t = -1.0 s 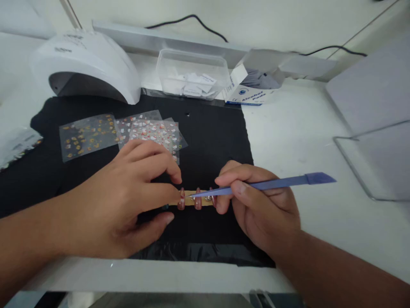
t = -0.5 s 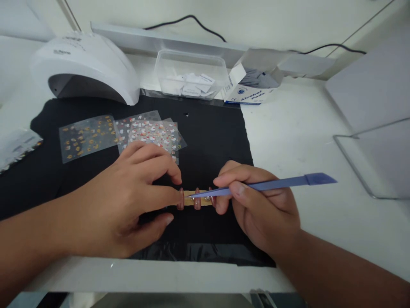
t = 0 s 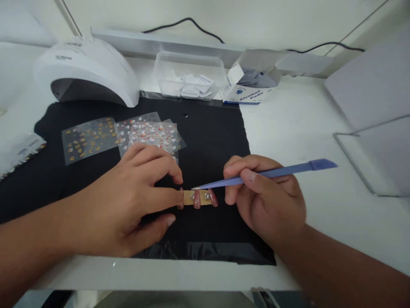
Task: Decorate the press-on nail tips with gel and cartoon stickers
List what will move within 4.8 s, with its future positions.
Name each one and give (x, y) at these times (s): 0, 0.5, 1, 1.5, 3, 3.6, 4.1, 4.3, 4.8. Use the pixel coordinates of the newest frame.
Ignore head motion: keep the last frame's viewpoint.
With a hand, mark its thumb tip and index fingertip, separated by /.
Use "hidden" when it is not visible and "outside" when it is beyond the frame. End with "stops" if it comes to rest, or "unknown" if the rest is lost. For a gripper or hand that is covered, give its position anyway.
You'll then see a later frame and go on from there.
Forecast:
purple tweezers: (265, 175) (268, 167) (277, 162) (289, 151) (210, 124) (239, 122) (243, 122) (244, 129) (249, 138)
white cartoon cat sticker sheet: (154, 142) (154, 142) (154, 142) (154, 142) (150, 133) (154, 79) (161, 83) (165, 80) (179, 92)
left hand: (170, 208)/(188, 207) (164, 185)/(187, 200) (172, 195)/(192, 210) (137, 136)/(142, 120) (155, 155)/(158, 126) (151, 138)/(142, 90) (152, 143)/(154, 117) (151, 143)/(155, 118) (150, 151)/(160, 125)
right hand: (231, 167)/(229, 172) (241, 157)/(240, 161) (253, 150)/(250, 155) (272, 137)/(268, 152) (193, 114)/(184, 127) (230, 116)/(218, 120) (233, 117)/(216, 121) (230, 127)/(213, 127) (227, 141)/(205, 133)

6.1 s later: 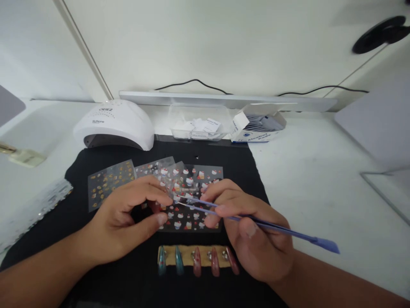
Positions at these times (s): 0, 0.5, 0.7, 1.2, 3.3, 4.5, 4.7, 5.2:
purple tweezers: (258, 222) (249, 227) (246, 228) (242, 216) hidden hidden (246, 211) (253, 215)
white cartoon cat sticker sheet: (191, 198) (182, 202) (178, 206) (180, 207) (182, 208) (179, 200) (177, 201) (176, 199)
left hand: (163, 210)/(173, 205) (165, 209)/(170, 181) (170, 211)/(174, 183) (166, 208)/(174, 188) (165, 214)/(171, 192) (163, 204)/(168, 194) (159, 200)/(166, 188) (157, 198)/(160, 182)
right hand: (243, 219)/(216, 214) (234, 231)/(203, 223) (234, 235)/(203, 227) (240, 224)/(210, 210) unknown

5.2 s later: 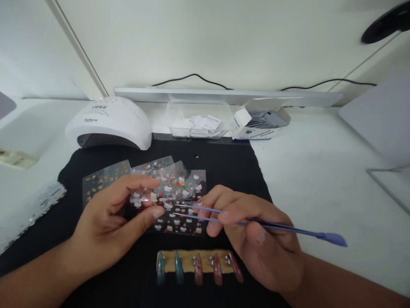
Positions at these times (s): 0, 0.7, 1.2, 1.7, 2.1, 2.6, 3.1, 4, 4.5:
purple tweezers: (261, 224) (267, 229) (261, 223) (261, 230) (260, 233) (267, 243) (274, 254) (284, 271) (285, 273)
white cartoon cat sticker sheet: (174, 202) (169, 202) (171, 192) (173, 190) (175, 190) stops
left hand: (155, 201)/(157, 185) (152, 198)/(151, 182) (153, 197)/(156, 185) (159, 212)/(161, 194) (159, 212)/(161, 187) (160, 212)/(166, 190) (161, 219)/(168, 195) (159, 216)/(170, 203) (157, 213)/(170, 202)
right hand: (254, 225)/(218, 224) (249, 225)/(219, 224) (250, 220)/(222, 218) (251, 221)/(221, 222) (250, 228)/(219, 230) (256, 242)/(218, 243) (260, 255)/(216, 252) (270, 279)/(219, 268) (269, 289)/(221, 271)

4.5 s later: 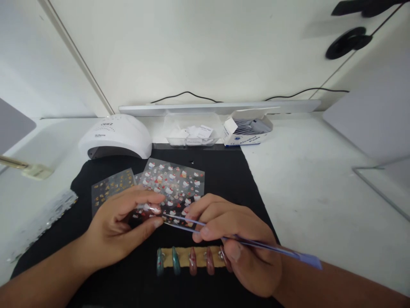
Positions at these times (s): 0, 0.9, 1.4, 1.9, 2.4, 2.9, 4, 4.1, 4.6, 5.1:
purple tweezers: (242, 240) (233, 232) (229, 225) (224, 226) stops
left hand: (155, 212)/(165, 200) (157, 211)/(166, 200) (161, 214)/(164, 203) (160, 213)/(165, 202) (161, 212)/(164, 206) (161, 212)/(163, 207) (162, 215)/(163, 208) (162, 217)/(164, 208) (163, 221)/(164, 213) (163, 219)/(164, 214)
right hand: (231, 253)/(198, 244) (223, 233)/(194, 228) (221, 233)/(191, 223) (217, 234)/(189, 225) (217, 233)/(188, 225) (218, 230)/(188, 227) (217, 229)/(187, 222) (216, 228)/(187, 222) (218, 224)/(189, 219) (221, 228)/(192, 222)

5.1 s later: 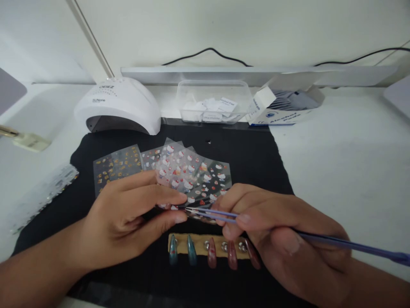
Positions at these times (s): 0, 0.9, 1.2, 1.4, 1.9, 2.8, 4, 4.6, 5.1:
white cartoon cat sticker sheet: (192, 180) (191, 180) (192, 180) (193, 180) (193, 184) (195, 191) stops
left hand: (183, 208)/(185, 202) (185, 211)/(185, 204) (182, 208)/(186, 197) (182, 208)/(184, 198) (185, 214)/(187, 204) (185, 215)/(187, 205) stops
right hand: (286, 238)/(242, 226) (287, 232)/(245, 224) (282, 235)/(242, 227) (286, 242)/(242, 231) (287, 245)/(246, 239) (282, 242)/(243, 236) (278, 228)/(245, 221) (282, 229)/(246, 226) (276, 228)/(243, 220)

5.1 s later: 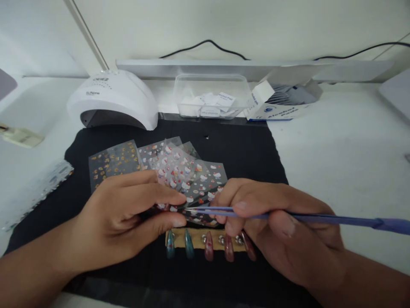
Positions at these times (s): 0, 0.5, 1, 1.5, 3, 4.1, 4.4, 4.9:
purple tweezers: (300, 218) (301, 219) (300, 217) (304, 229) (268, 229) (268, 226) (267, 226) (264, 190)
white cartoon cat sticker sheet: (190, 182) (191, 182) (188, 182) (169, 167) (167, 182) stops
tiny cartoon sticker: hidden (187, 208) (186, 207) (188, 239) (182, 253) hidden hidden hidden
left hand: (184, 211)/(185, 203) (186, 210)/(186, 199) (182, 206)/(186, 194) (164, 172)/(161, 147) (181, 243)/(178, 236) (176, 263)/(160, 270) (174, 259)/(160, 273) (177, 233)/(185, 251)
right hand: (275, 219)/(241, 211) (275, 219)/(241, 213) (279, 215)/(244, 208) (271, 220)/(241, 221) (235, 225)/(217, 239) (232, 225)/(215, 237) (232, 225)/(217, 238) (252, 176)/(241, 191)

